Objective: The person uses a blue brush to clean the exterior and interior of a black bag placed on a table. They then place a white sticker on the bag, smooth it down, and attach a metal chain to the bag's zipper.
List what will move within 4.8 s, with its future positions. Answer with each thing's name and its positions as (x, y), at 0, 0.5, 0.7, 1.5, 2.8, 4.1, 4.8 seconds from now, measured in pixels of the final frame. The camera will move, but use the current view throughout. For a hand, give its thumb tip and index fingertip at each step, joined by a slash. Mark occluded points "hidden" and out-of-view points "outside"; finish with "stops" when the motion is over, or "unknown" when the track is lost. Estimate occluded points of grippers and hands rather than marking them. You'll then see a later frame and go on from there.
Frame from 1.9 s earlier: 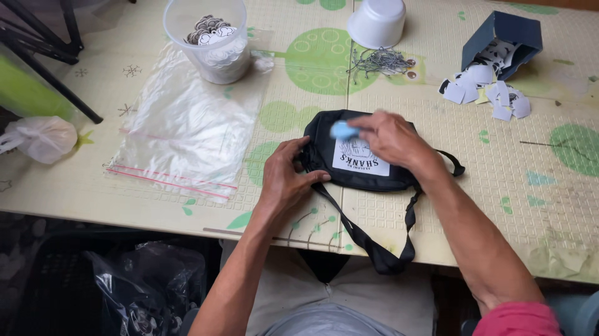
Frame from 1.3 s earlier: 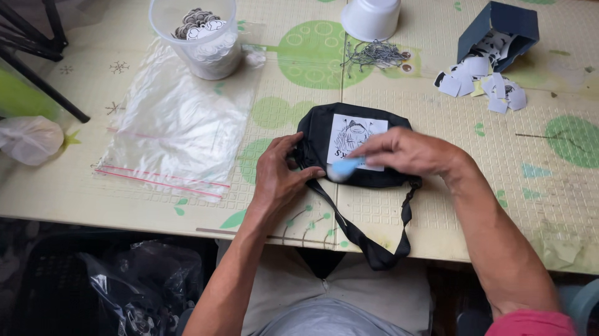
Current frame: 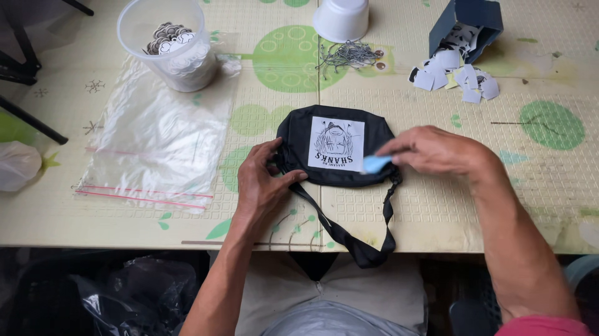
light blue brush: (384, 161) (387, 179) (342, 159) (428, 130) (413, 136) (412, 136) (402, 111)
left hand: (307, 175)/(280, 138) (306, 174)/(279, 138) (307, 176)/(281, 138) (320, 172)/(285, 131) (387, 179)/(399, 161) (384, 177)/(388, 142) (402, 197)/(414, 154)
right hand: (392, 160)/(379, 161) (395, 176)/(375, 181) (351, 160)/(337, 159) (448, 140)/(429, 124) (414, 150)/(416, 141) (423, 145)/(423, 149) (407, 117)/(406, 106)

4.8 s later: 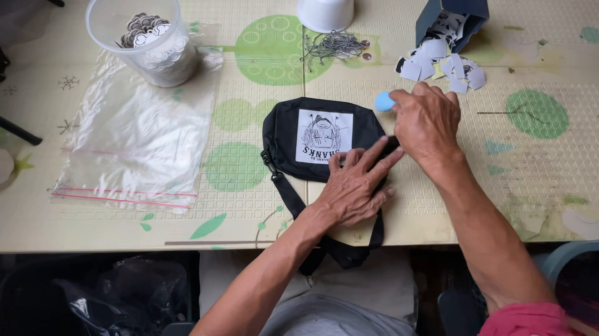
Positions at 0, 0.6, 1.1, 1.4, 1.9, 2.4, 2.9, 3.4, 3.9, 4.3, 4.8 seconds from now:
light blue brush: (388, 103) (301, 101) (349, 81) (344, 103) (339, 103) (339, 104) (339, 104) (334, 107) (319, 97) (334, 97) (342, 111)
left hand: (389, 191)/(400, 147) (394, 193)/(379, 142) (391, 172)/(380, 146) (302, 122)/(304, 113) (279, 108)/(280, 106) (283, 106)/(281, 110) (285, 110)/(289, 111) (301, 144)/(292, 122) (300, 145)/(290, 122) (301, 146)/(289, 121) (282, 116)/(281, 108)
right hand: (394, 109)/(392, 97) (305, 98)/(299, 92) (353, 88)/(351, 75) (349, 109)/(347, 96) (338, 116)/(347, 94) (338, 118)/(349, 99) (338, 117)/(349, 97) (341, 114)/(337, 97) (331, 100)/(317, 96) (346, 101)/(336, 97) (352, 117)/(342, 110)

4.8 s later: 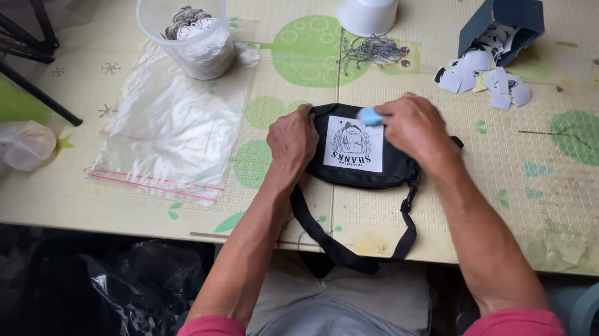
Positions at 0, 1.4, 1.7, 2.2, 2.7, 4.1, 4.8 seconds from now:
light blue brush: (375, 117) (418, 176) (463, 186) (317, 170) (450, 192) (481, 192) (311, 188)
left hand: (312, 117)/(312, 109) (343, 178)/(313, 161) (337, 162)/(317, 163) (344, 136)/(322, 148) (340, 133)/(323, 148) (344, 160)/(331, 160) (315, 121)/(337, 129)
right hand: (386, 124)/(375, 116) (438, 184)/(423, 168) (470, 209)/(468, 176) (334, 185)/(319, 170) (461, 211)/(451, 185) (487, 218)/(473, 198) (317, 198)/(305, 175)

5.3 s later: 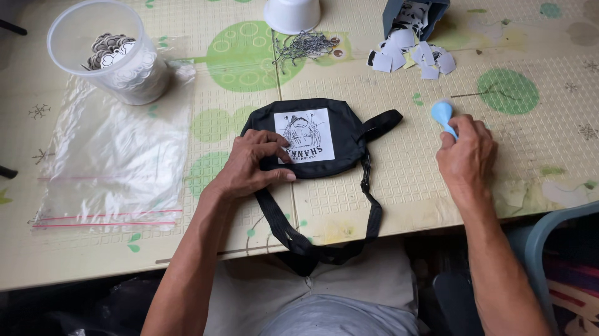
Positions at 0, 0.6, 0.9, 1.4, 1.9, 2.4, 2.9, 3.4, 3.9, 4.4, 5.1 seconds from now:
left hand: (293, 179)/(290, 163) (290, 133)/(278, 147) (289, 130)/(278, 140) (286, 130)/(278, 136) (265, 92)/(280, 133) (258, 92)/(276, 132) (265, 97)/(278, 130) (312, 182)/(304, 160) (304, 150)/(299, 152) (306, 157)/(298, 155) (308, 159)/(301, 149)
right hand: (445, 136)/(451, 125) (292, 174)/(290, 172) (260, 163)/(260, 156) (254, 155)/(258, 155) (250, 155)/(253, 154) (252, 154)/(251, 146) (270, 163)/(258, 156) (365, 199)/(373, 186) (329, 166)/(325, 156) (342, 143)/(350, 116) (335, 147)/(336, 130)

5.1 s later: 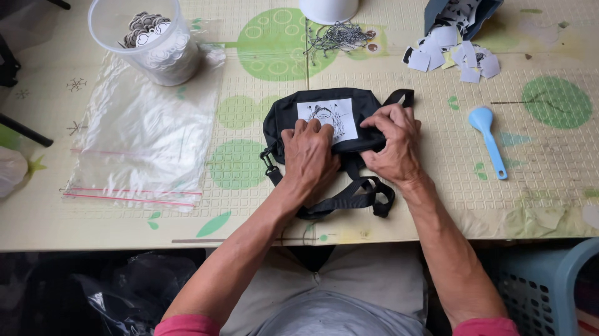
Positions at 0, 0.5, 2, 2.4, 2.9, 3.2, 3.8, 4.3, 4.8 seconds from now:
left hand: (330, 155)/(325, 145) (337, 148)/(333, 146) (336, 154)/(328, 144) (332, 149)/(326, 142) (339, 152)/(330, 143) (343, 149)/(334, 145) (342, 145)/(334, 142) (329, 147)/(325, 139) (333, 148)/(327, 138)
right hand: (361, 145)/(364, 129) (369, 132)/(386, 117) (376, 131)/(392, 115) (371, 132)/(393, 99) (373, 137)/(386, 98) (377, 132)/(391, 94) (376, 133)/(391, 103) (367, 136)/(380, 102) (375, 134)/(384, 133)

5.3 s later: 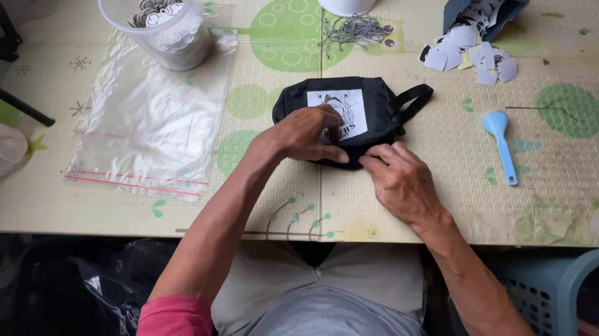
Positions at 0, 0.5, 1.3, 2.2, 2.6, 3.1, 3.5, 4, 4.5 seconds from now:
left hand: (343, 159)/(338, 142) (353, 143)/(359, 122) (356, 143)/(351, 119) (361, 132)/(375, 115) (357, 133)/(372, 120) (359, 136)/(368, 121) (350, 158)/(356, 136) (346, 143)/(345, 133) (345, 137)/(342, 132)
right hand: (368, 162)/(366, 167) (370, 142)/(378, 112) (381, 119)/(399, 94) (396, 136)/(392, 118) (358, 162)/(364, 154) (370, 144)/(382, 153) (376, 146)/(390, 123) (382, 137)/(395, 109) (382, 141)/(409, 121)

